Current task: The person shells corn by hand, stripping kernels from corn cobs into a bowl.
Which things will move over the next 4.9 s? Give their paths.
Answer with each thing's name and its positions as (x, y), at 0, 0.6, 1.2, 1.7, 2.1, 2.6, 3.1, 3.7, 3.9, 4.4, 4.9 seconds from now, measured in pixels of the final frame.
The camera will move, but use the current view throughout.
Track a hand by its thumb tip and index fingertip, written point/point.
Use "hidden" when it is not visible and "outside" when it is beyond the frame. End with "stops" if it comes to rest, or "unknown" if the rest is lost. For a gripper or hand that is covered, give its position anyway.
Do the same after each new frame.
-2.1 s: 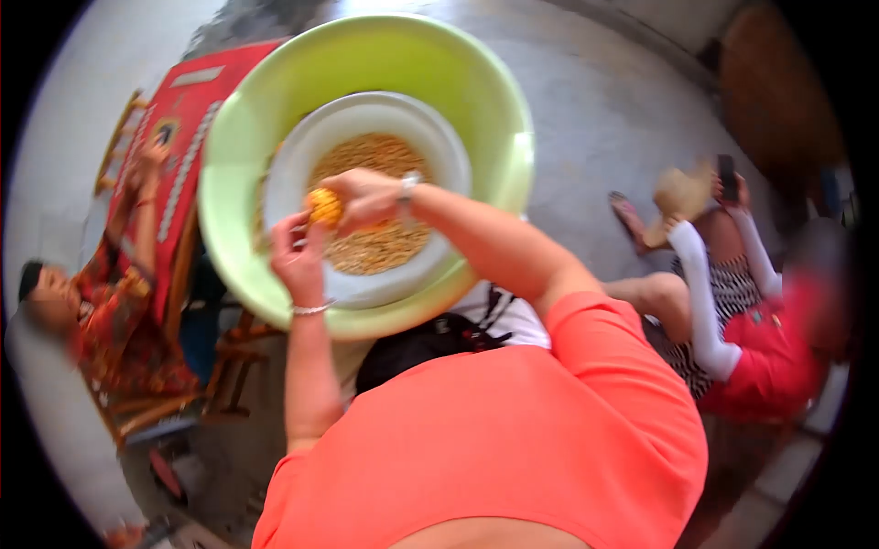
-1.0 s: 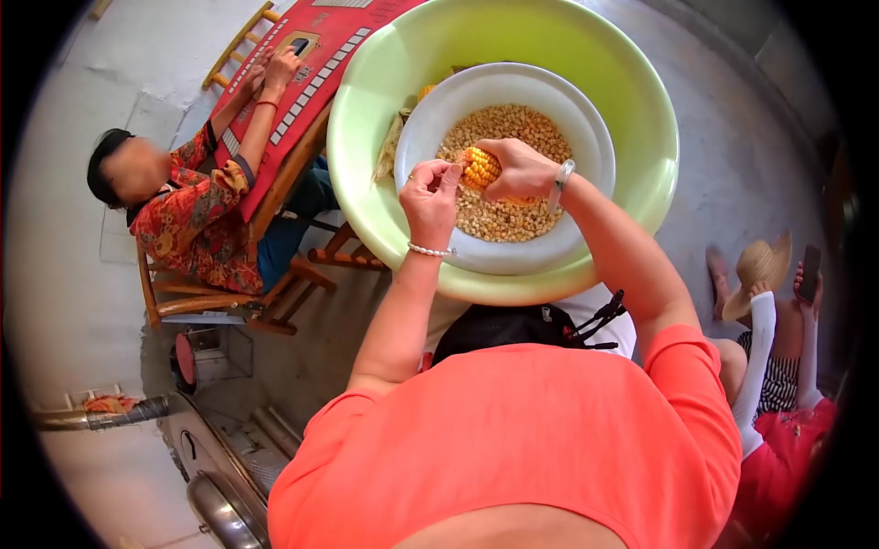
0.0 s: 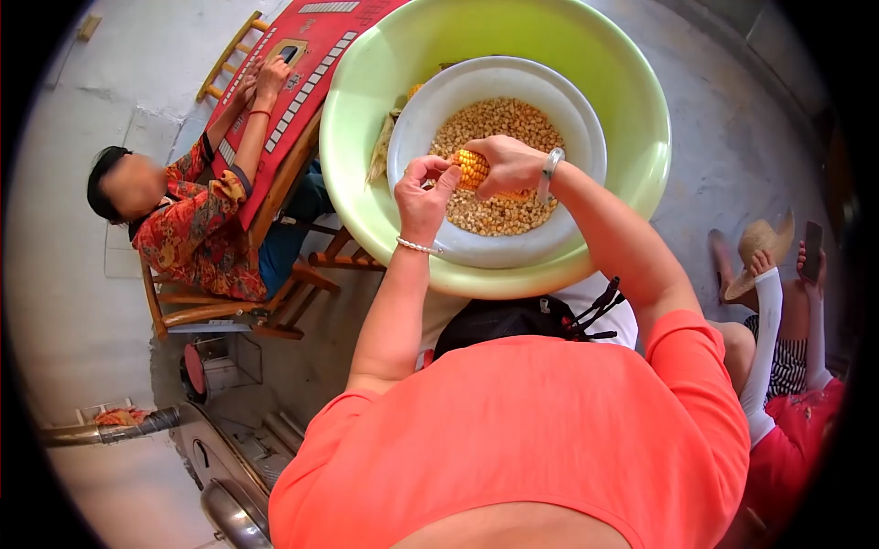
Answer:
right hand: (482, 197)/(470, 169) (479, 199)/(466, 165) (469, 180)/(464, 166) (472, 195)/(467, 172) (475, 199)/(474, 178) (472, 188)/(466, 170) stops

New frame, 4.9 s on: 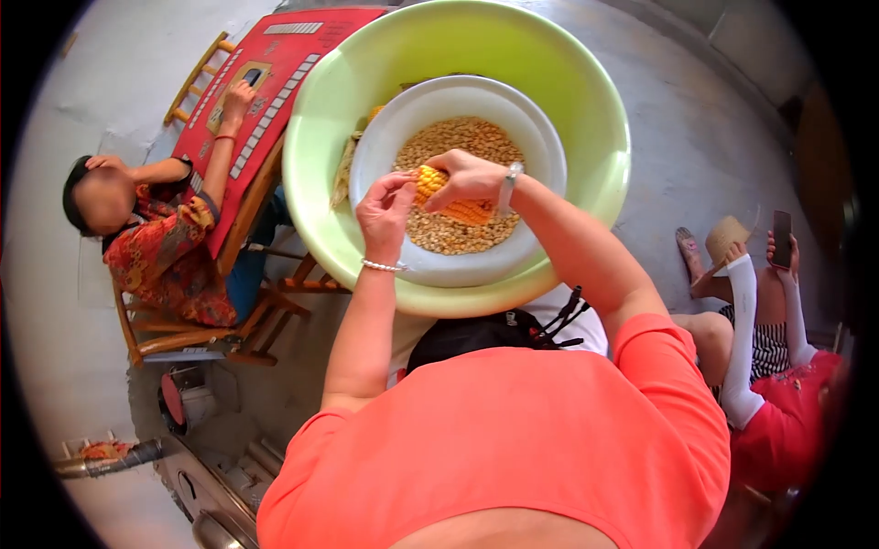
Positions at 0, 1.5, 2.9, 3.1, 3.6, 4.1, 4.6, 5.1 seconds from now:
left hand: (410, 183)/(407, 176) (404, 185)/(403, 183) (405, 186)/(404, 179) (405, 187)/(405, 181) (391, 186)/(391, 182) (405, 185)/(404, 178) stops

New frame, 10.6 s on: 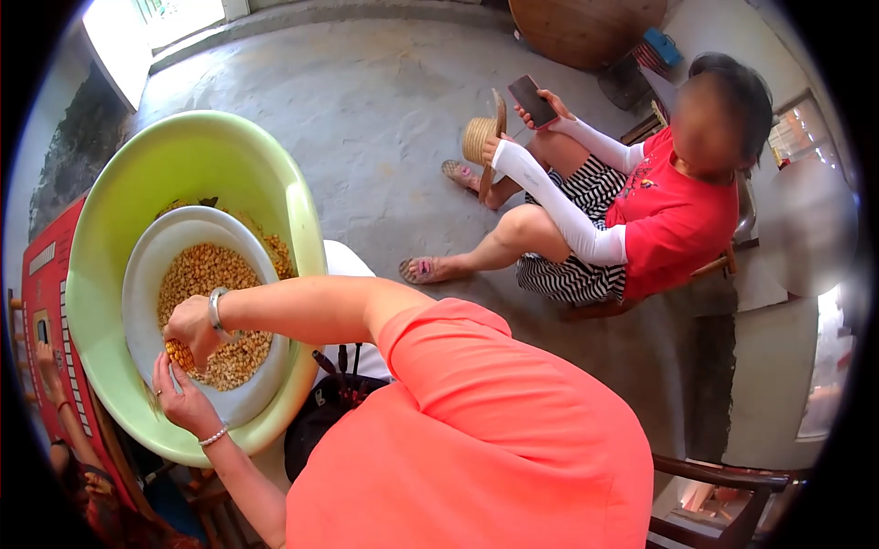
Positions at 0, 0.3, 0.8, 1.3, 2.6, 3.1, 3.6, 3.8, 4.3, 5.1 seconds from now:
left hand: (171, 364)/(163, 354) (172, 364)/(165, 357) (171, 364)/(166, 360) (177, 352)/(174, 354) (165, 361)/(170, 358) (170, 354)/(187, 357) (170, 357)/(184, 355) (169, 353)/(177, 346) (168, 355)/(173, 346) (195, 364)/(192, 345)
right hand: (207, 372)/(183, 349) (209, 368)/(188, 350) (207, 372)/(176, 351) (205, 368)/(173, 348) (204, 373)/(170, 353) (204, 371)/(171, 347) (203, 369)/(169, 346) (202, 366)/(174, 343) (210, 367)/(177, 338) (222, 368)/(204, 336)

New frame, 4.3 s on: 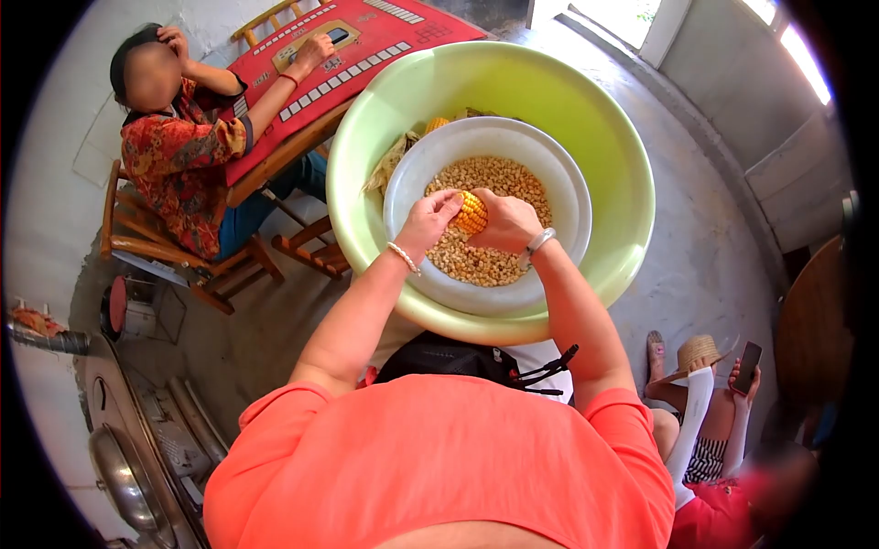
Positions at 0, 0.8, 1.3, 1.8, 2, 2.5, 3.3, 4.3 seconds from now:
left hand: (459, 197)/(462, 197) (457, 225)/(467, 214) (466, 218)/(464, 212) (445, 193)/(448, 193) (452, 198)/(454, 197) stops
right hand: (472, 245)/(475, 200) (473, 255)/(487, 225) (476, 256)/(487, 226) (466, 242)/(475, 219) (470, 248)/(476, 212) (472, 246)/(479, 213) (472, 246)/(483, 217) (475, 244)/(475, 202)

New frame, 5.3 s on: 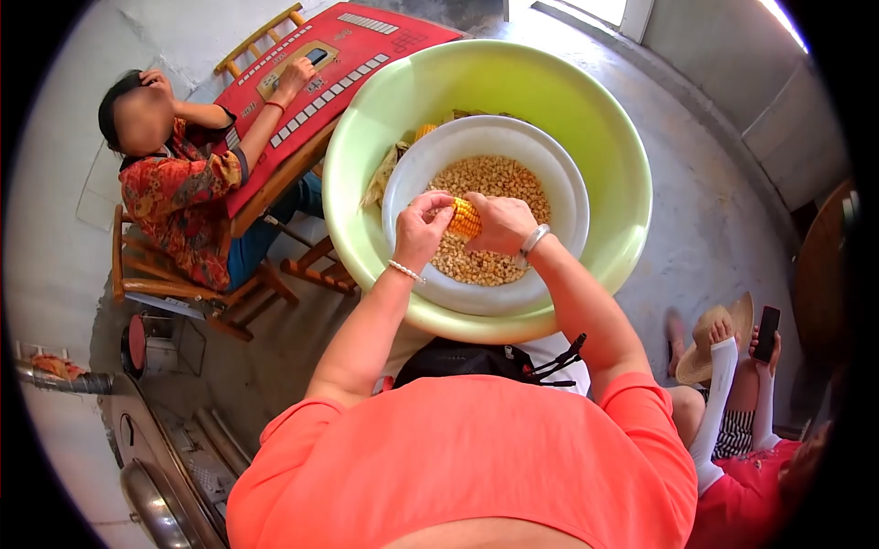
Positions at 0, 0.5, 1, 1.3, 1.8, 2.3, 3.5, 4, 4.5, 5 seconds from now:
left hand: (448, 206)/(448, 199) (447, 200)/(442, 204) (451, 204)/(446, 209) (449, 203)/(448, 201) (443, 201)/(446, 198) (447, 200)/(441, 208) (452, 203)/(445, 201) (448, 201)/(448, 195) (449, 202)/(443, 198) (432, 199)/(435, 199)

